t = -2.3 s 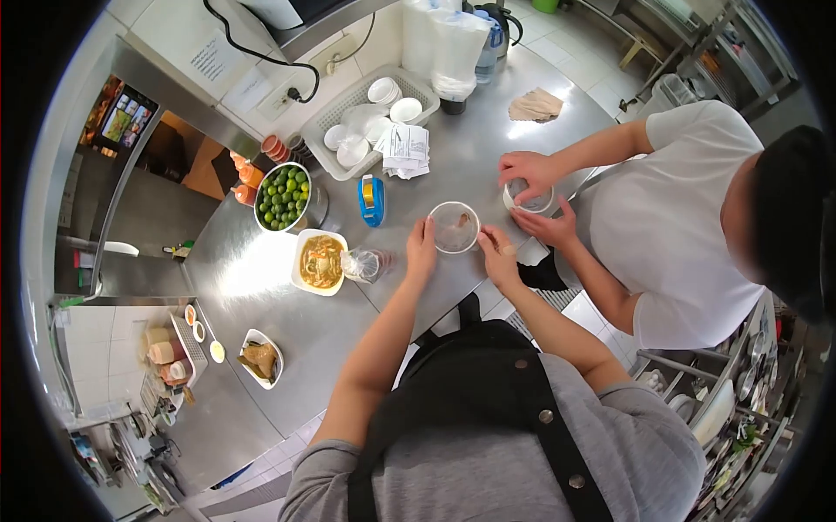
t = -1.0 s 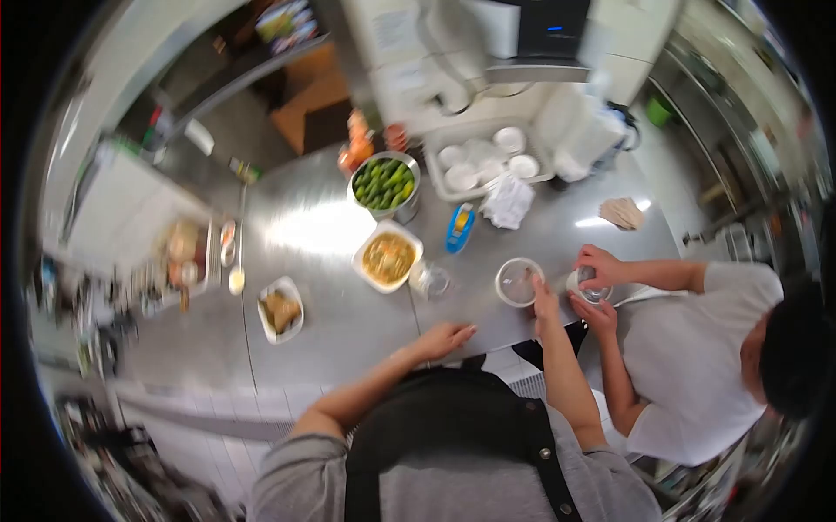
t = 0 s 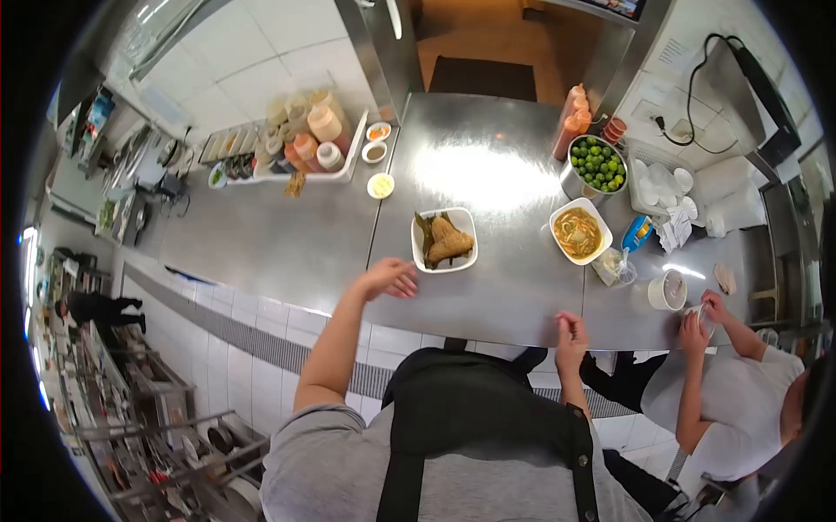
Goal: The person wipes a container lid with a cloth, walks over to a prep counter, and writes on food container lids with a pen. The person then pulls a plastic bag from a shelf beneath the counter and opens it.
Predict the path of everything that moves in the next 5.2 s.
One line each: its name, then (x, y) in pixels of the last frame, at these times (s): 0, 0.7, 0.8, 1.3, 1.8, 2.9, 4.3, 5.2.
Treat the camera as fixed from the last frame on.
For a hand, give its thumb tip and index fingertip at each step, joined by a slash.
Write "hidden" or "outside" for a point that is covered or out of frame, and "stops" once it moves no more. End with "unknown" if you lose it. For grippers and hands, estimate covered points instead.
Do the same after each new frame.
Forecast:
white dish of fried chicken: (444, 240) (471, 166) (473, 159) (473, 151) stops
left hand: (413, 262)/(412, 276) (450, 179)/(454, 191) (450, 173)/(454, 184) (514, 13)/(494, 4) (496, 10)/outside (431, 294)/(421, 264) (541, 330)/(553, 325) (480, 312)/(486, 311)
right hand: (563, 321)/(563, 314) (553, 365)/(551, 361) (558, 379)/(559, 376) (515, 445)/(512, 448) (498, 428)/(503, 430) (494, 16)/outside (477, 502)/(479, 506) (514, 409)/(519, 415)

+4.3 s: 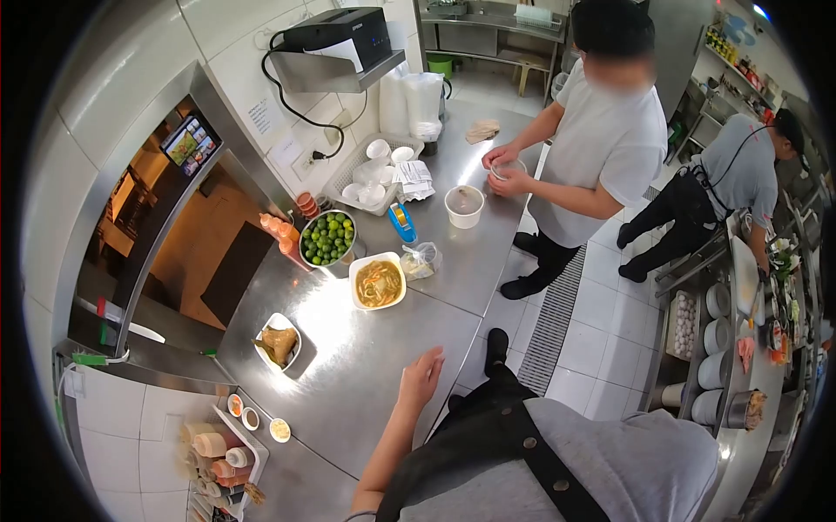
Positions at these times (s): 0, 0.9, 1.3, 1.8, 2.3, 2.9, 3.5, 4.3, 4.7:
left hand: (441, 359)/(440, 347) (411, 403)/(411, 397) (414, 392)/(416, 388) (447, 377)/(448, 371) (435, 367)/(436, 368) (439, 374)/(441, 373) (419, 369)/(422, 369) (445, 265)/(420, 223) (424, 233)/(409, 217)
right hand: (623, 416)/(628, 414) (533, 375)/(541, 371) (607, 372)/(612, 372) (589, 370)/(590, 374) (538, 359)/(544, 357) (554, 348)/(551, 340) (520, 330)/(525, 333) (449, 215)/(440, 188) (448, 187)/(442, 179)

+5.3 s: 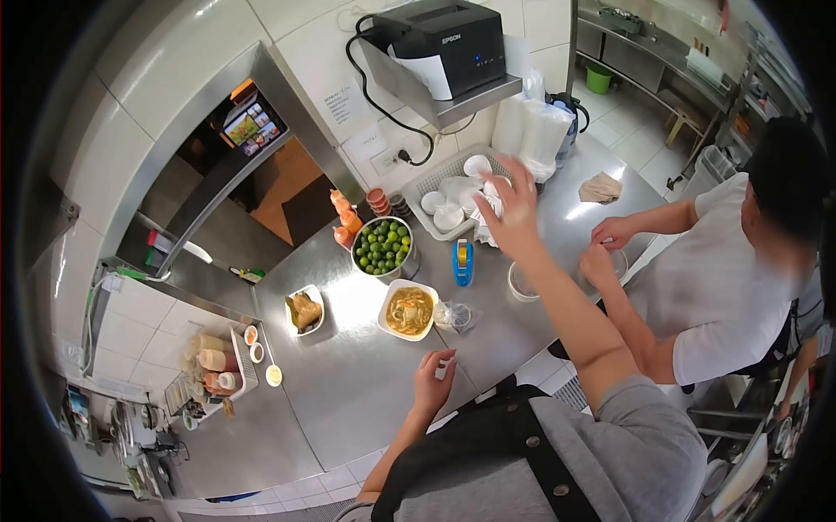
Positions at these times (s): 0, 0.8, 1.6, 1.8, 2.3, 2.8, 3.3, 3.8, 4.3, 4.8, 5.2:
black marker pen: hidden hidden hidden hidden hidden hidden hidden hidden (501, 298) (537, 291) (555, 247)
left hand: (453, 360)/(453, 350) (434, 385)/(433, 378) (466, 371)/(465, 365) (452, 380)/(450, 375) (383, 279)/(380, 274) (380, 68)/(412, 54) (415, 112)/(424, 99) (477, 249)/(483, 233) (484, 310)/(486, 307) (521, 319)/(521, 342) (510, 282)/(507, 300)
right hand: (480, 198)/(487, 175) (517, 281)/(529, 248) (462, 275)/(462, 254) (465, 189)/(474, 169) (441, 59)/(438, 50) (428, 37)/(422, 25) (420, 43)/(418, 31) (462, 104)/(465, 63) (489, 307)/(490, 307) (536, 284)/(534, 293) (542, 237)/(540, 242)

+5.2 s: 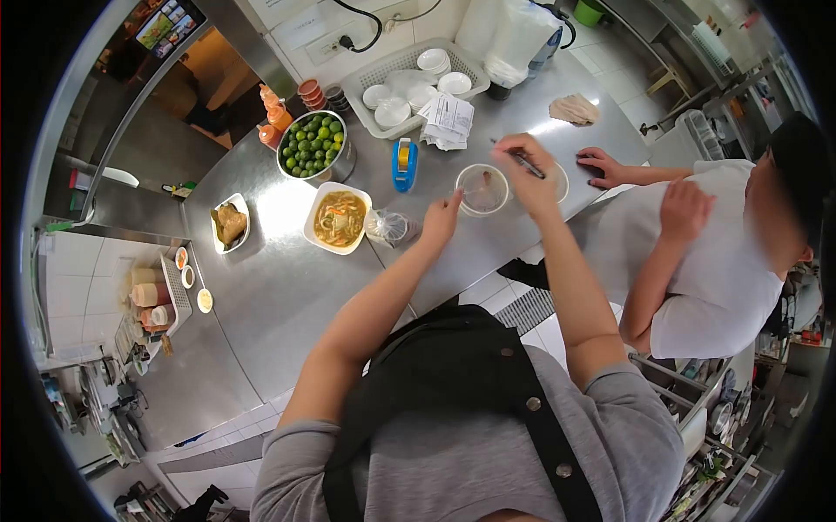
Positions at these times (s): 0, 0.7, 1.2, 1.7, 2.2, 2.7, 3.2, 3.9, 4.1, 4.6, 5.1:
black marker pen: (520, 159) (499, 184) (500, 184) (501, 183) (503, 181) (506, 181) (510, 182) (515, 182) (516, 168) (485, 172) (446, 198)
left hand: (457, 193)/(453, 213) (467, 198)/(461, 218) (467, 198)/(461, 218) (468, 198)/(461, 218) (467, 198)/(462, 217) (467, 199)/(460, 218) (466, 200)/(460, 223) (463, 219)/(457, 231) (454, 222)/(448, 212) (442, 208)/(435, 198) (441, 216)/(433, 209)
right hand: (505, 144)/(501, 150) (482, 168)/(495, 186) (485, 171)/(500, 184) (487, 167)/(499, 182) (491, 166)/(501, 181) (493, 166)/(501, 179) (499, 164)/(512, 180) (504, 163)/(514, 180) (500, 148)/(508, 167) (480, 128)/(488, 163) (428, 155)/(449, 186)

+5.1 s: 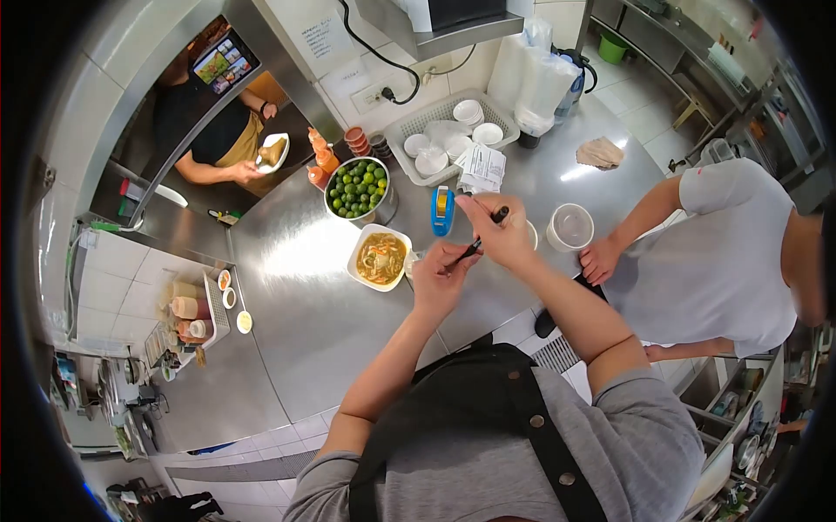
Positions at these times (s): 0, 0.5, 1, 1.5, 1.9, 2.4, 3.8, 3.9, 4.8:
black marker pen: (477, 241) (431, 32) hidden hidden hidden hidden hidden hidden hidden
strip of clear tape: hidden hidden hidden hidden (437, 241) (442, 278) (571, 223) stops
left hand: (473, 257)/(465, 251) (433, 252)/(423, 229) (392, 252)/(389, 243) (427, 211)/(439, 220) (438, 206)/(440, 220) (441, 228)/(439, 224) (571, 187)/(569, 166) (568, 193)/(567, 173) (573, 183)/(568, 194)
right hand: (461, 204)/(479, 231) (437, 11)/(434, 32) (442, 146)/(453, 145) (439, 214)/(441, 219) (433, 262)/(437, 261) (446, 324)/(449, 321) (574, 269)/(572, 284) (571, 267)/(570, 282) (580, 262)/(574, 262)

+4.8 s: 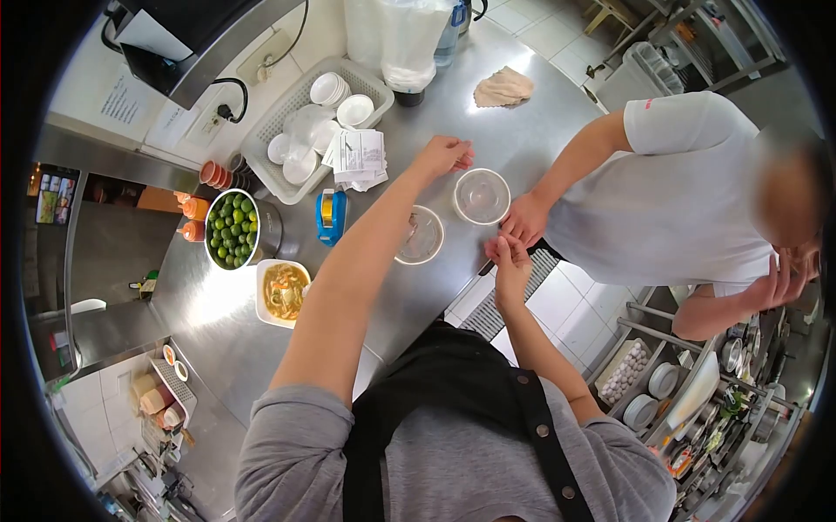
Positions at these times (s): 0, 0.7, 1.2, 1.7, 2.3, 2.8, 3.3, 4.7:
white tub with clear lid: (481, 196) (494, 211) (409, 311) (398, 302) (393, 339) stops
black marker pen: hidden hidden hidden hidden hidden hidden (582, 182) (458, 335)
left hand: (473, 143)/(470, 154) (475, 201)/(479, 195) (387, 318)/(398, 307) (383, 308)/(389, 297) (166, 110)/(153, 81) (337, 286)/(329, 280) (379, 354)/(322, 306) (370, 364)/(370, 359)
right hand: (501, 238)/(494, 237) (515, 225)/(516, 215) (426, 309)/(430, 300) (417, 297)/(421, 290) (428, 288)/(434, 277) (480, 280)/(485, 256) (535, 174)/(539, 155) (409, 326)/(394, 292)

